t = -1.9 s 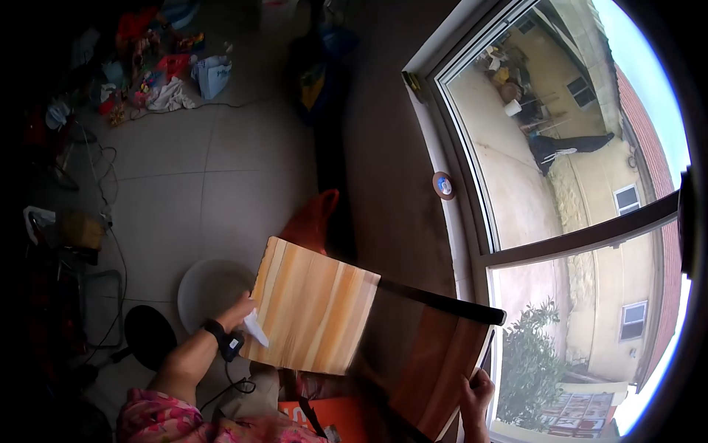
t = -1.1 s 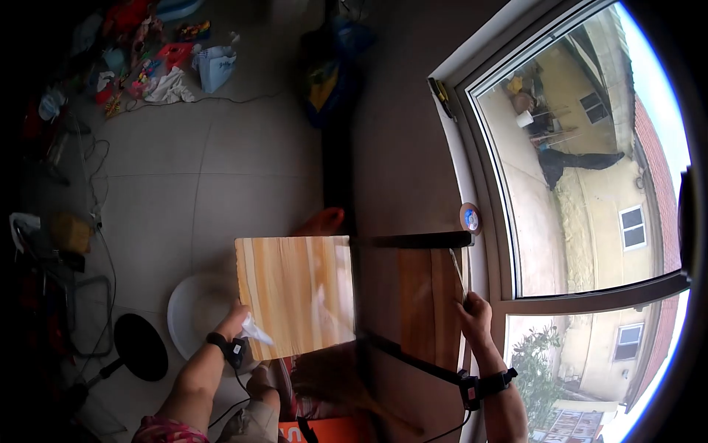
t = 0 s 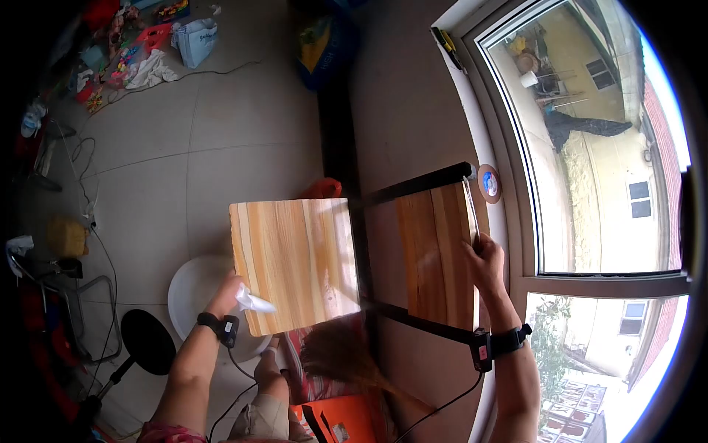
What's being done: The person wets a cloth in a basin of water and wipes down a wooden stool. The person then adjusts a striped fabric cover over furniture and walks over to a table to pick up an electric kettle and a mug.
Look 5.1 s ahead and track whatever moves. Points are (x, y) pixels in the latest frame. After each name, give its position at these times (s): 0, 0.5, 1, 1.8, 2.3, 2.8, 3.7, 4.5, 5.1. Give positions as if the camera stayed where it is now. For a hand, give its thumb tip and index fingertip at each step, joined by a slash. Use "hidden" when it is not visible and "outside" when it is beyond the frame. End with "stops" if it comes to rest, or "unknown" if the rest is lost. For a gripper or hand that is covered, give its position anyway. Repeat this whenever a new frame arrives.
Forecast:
wooden chair with black frame: (330, 262) (324, 257) (321, 251) (318, 254) (324, 269) (331, 273) hidden (327, 348) (327, 348)
small white cloth: (253, 301) (252, 297) (246, 311) (244, 321) (246, 327) (233, 340) hidden outside outside
thin metal tool: (470, 210) (446, 215) (419, 261) (450, 295) (463, 326) (451, 323) outside outside outside
red striped fabric cover: (321, 365) (321, 365) (321, 365) (321, 365) (321, 365) (321, 365) (321, 365) (321, 365) outside
left hand: (243, 278)/(249, 270) (241, 277)/(242, 264) (238, 293)/(229, 273) (237, 300)/(225, 289) (241, 306)/(226, 291) (239, 319)/(241, 299) (352, 411)/(357, 401) outside outside
right hand: (463, 244)/(469, 246) (448, 243)/(455, 241) (425, 290)/(434, 289) (415, 323)/(424, 319) (422, 346)/(431, 347) (417, 351)/(431, 346) outside outside outside

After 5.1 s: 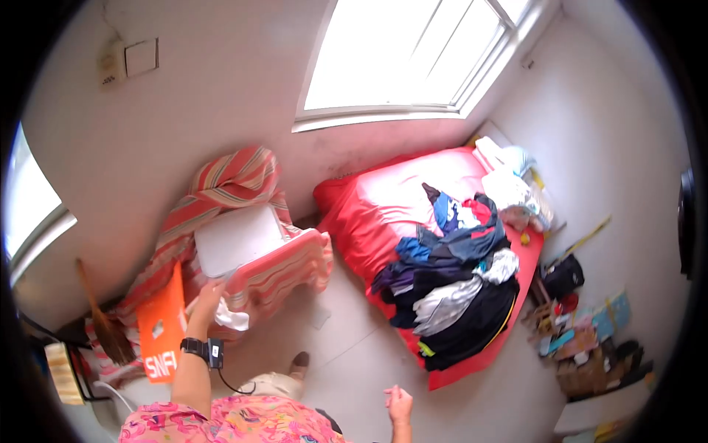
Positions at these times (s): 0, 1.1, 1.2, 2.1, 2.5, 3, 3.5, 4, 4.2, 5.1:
small white cloth: (230, 318) (306, 278) (304, 277) (308, 280) (314, 264) hidden hidden hidden hidden (336, 283)
thin metal tool: (395, 377) (329, 164) (314, 161) hidden hidden hidden hidden hidden hidden (367, 176)
red striped fabric cover: (249, 249) (230, 252) (233, 251) (229, 279) (232, 284) (251, 272) (259, 271) (261, 266) (267, 254) (247, 238)
left hand: (222, 283)/(224, 281) (273, 256)/(277, 270) (272, 257)/(274, 272) (274, 268)/(272, 275) (288, 243)/(288, 255) (305, 231)/(307, 241) (309, 233)/(312, 241) (315, 228)/(320, 235) (318, 224)/(323, 231) (297, 263)/(303, 273)
right hand: (396, 385)/(386, 393) (343, 170)/(346, 171) (327, 167)/(329, 166) (252, 172)/(250, 171) (256, 176)/(254, 175) (280, 162)/(277, 160) (281, 157)/(277, 154) (281, 155)/(280, 153) (289, 150)/(288, 147) (377, 179)/(380, 180)

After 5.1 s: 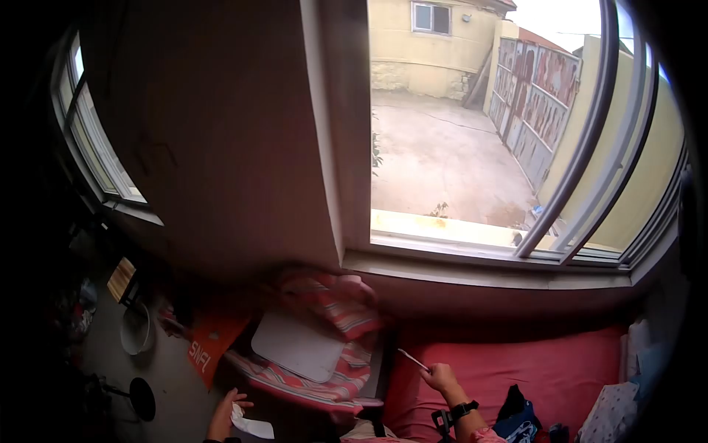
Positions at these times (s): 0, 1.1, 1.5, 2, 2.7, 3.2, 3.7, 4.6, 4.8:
small white cloth: (252, 425) outside outside (119, 358) (215, 361) hidden hidden (133, 397) (124, 409)
thin metal tool: (414, 360) (241, 358) (256, 360) (287, 395) hidden hidden hidden hidden hidden
red striped fabric cover: (315, 338) (315, 338) (315, 338) (315, 338) (327, 333) (323, 337) (318, 329) (221, 315) (221, 315)
right hand: (421, 372)/(428, 373) (262, 372)/(266, 372) (265, 374)/(270, 369) (276, 405)/(285, 412) (348, 399)/(368, 409) (341, 399)/(354, 398) (316, 383)/(320, 384) (210, 339)/(215, 341) (202, 343)/(205, 345)

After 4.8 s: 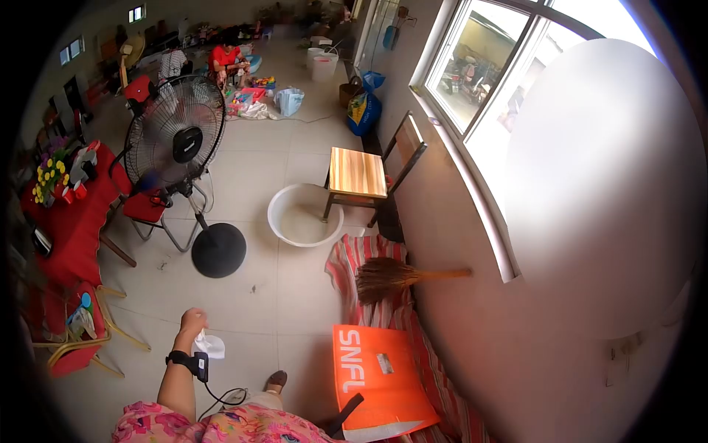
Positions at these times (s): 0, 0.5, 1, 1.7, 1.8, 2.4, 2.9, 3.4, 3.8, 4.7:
small white cloth: (210, 346) (217, 309) (279, 235) (320, 201) (323, 201) (337, 192) hidden hidden hidden (343, 188)
thin metal tool: hidden (429, 320) (453, 193) (418, 142) (419, 143) (438, 149) (440, 152) (440, 150) (440, 150) (445, 157)
left hand: (206, 316)/(204, 314) (212, 278)/(213, 278) (279, 211)/(277, 214) (322, 191)/(319, 195) (325, 190)/(319, 193) (342, 179)/(336, 186) (351, 184)/(334, 175) (354, 185)/(335, 178) (354, 185)/(335, 180) (349, 171)/(341, 183)
right hand: (419, 435)/(418, 439) (421, 332)/(419, 342) (448, 202)/(449, 210) (420, 146)/(427, 147) (419, 146)/(426, 147) (436, 153)/(440, 155) (440, 156)/(446, 158) stops

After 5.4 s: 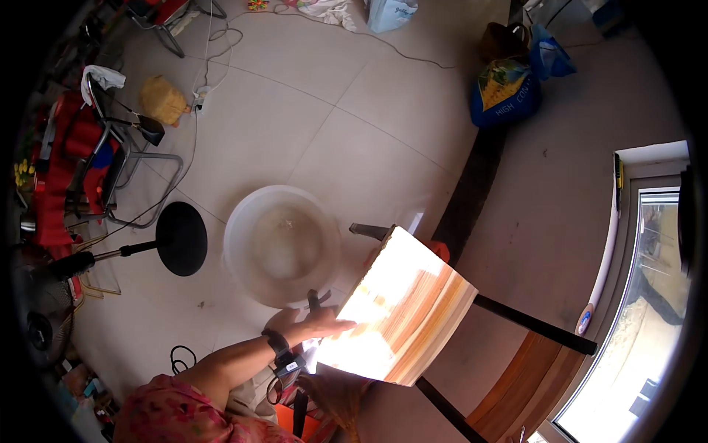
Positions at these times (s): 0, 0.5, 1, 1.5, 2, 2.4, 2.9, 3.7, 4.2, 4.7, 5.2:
wooden chair with black frame: (426, 327) (428, 336) (424, 326) (421, 330) (401, 284) stops
small white cloth: (311, 357) (314, 362) (317, 351) (311, 343) (203, 391) (130, 411) (95, 411) (32, 265) (48, 255) (46, 255) (51, 275)
thin metal tool: (522, 434) (516, 442) (503, 429) (485, 428) outside (143, 423) (72, 366) (49, 292) (43, 236) (42, 236) (48, 263)
steel electric kettle: hidden hidden hidden hidden (25, 229) (25, 229) (25, 229) (25, 229) (25, 224) (21, 222) (22, 205)
left hand: (356, 328)/(339, 323) (350, 342)/(339, 312) (347, 332)/(343, 310) (337, 327)/(329, 316) (217, 414)/(217, 387) (116, 395)/(118, 386) (86, 402)/(82, 396) (28, 260)/(23, 259) (27, 234)/(26, 233) (21, 231)/(21, 227) unknown
right hand: (512, 439)/(522, 430) outside/(516, 437) (498, 431)/(504, 423) (479, 432)/(487, 440) outside/(246, 430) (130, 393)/(135, 389) (76, 373)/(83, 377) (30, 265)/(32, 260) (45, 246)/(49, 246) (43, 248)/(48, 250) (49, 269)/(53, 272)

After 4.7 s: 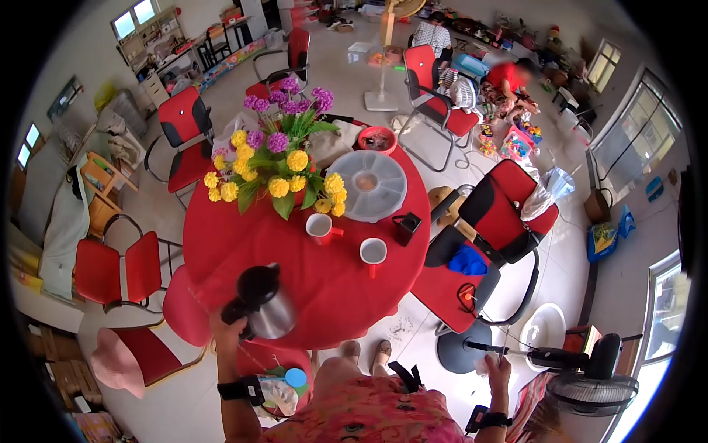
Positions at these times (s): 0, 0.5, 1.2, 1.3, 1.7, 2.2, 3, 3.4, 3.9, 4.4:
small white cloth: (483, 365) (480, 388) (476, 398) (475, 398) (472, 399) (472, 396) (463, 409) (454, 423) (454, 429) hidden
thin metal tool: (506, 340) (502, 369) (499, 383) (498, 382) (496, 382) (494, 379) (486, 388) (477, 401) (477, 409) hidden
steel electric kettle: (263, 302) (334, 277) (334, 271) (334, 270) (327, 273) (321, 272) (303, 270) (285, 278) (289, 282) (289, 282)
left hand: (244, 318)/(237, 307) (311, 277)/(305, 264) (335, 257)/(327, 247) (335, 257)/(326, 248) (329, 258)/(320, 249) (322, 260)/(313, 248) (281, 278)/(277, 270) (256, 292)/(254, 279) (303, 282)/(305, 267) (368, 269)/(372, 273)
right hand: (488, 357)/(489, 358) (485, 381)/(484, 382) (482, 393)/(481, 394) (481, 393)/(480, 394) (478, 392)/(478, 393) (478, 390)/(477, 392) (470, 400)/(471, 405) (460, 414)/(462, 419) (459, 420)/(461, 424) (468, 432)/(460, 438)

